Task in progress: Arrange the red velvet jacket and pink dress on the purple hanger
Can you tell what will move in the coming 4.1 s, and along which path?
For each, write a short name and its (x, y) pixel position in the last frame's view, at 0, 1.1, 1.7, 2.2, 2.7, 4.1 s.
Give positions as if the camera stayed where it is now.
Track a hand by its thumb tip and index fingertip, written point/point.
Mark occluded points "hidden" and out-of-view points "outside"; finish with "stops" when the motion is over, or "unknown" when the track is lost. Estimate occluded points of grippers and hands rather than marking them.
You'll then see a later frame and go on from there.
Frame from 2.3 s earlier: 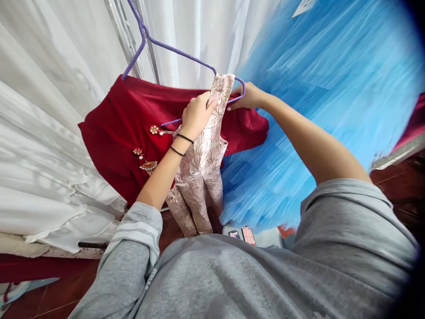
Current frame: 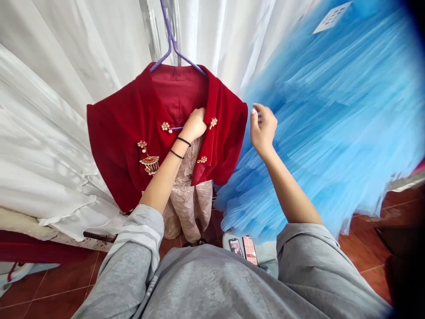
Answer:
red velvet jacket: (169, 124) (179, 125) (179, 128) (179, 124) (181, 131) (180, 128)
pink brocade dress: (189, 182) (186, 189) (191, 194) stops
left hand: (209, 117)/(212, 120) (199, 117)/(203, 118) (135, 112)/(121, 101) (179, 160)/(173, 154) unknown
right hand: (253, 109)/(246, 112) (207, 98)/(206, 108) (230, 108)/(232, 91) (203, 164)/(204, 147) (167, 178)/(162, 165) (212, 167)/(226, 162)

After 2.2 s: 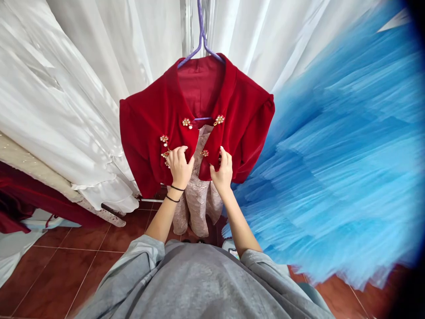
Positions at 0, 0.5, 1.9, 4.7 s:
red velvet jacket: (197, 120) (198, 127) (197, 123) (186, 236)
pink brocade dress: (197, 191) (197, 191) (197, 191) (192, 161)
right hand: (214, 164)/(218, 147) (176, 169)/(175, 156) (223, 168)/(240, 166) (206, 169)/(207, 173)

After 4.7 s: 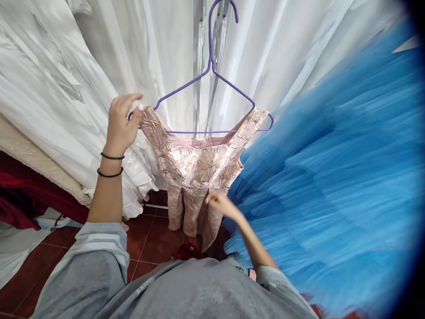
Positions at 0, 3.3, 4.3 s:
pink brocade dress: (198, 177) (207, 183) (180, 175)
left hand: (143, 105)/(145, 96) (145, 163)/(138, 150) unknown
right hand: (212, 183)/(212, 186) (255, 109)/(263, 113) (246, 104)/(238, 108)

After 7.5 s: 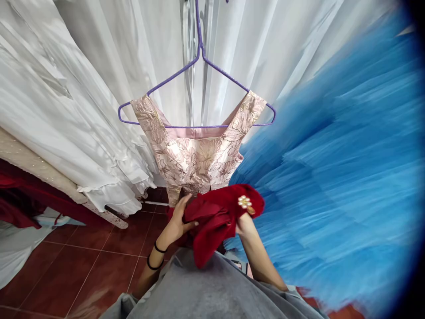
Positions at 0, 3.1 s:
red velvet jacket: (219, 217) (304, 58)
left hand: (198, 220)/(191, 197) (175, 93)/(179, 100)

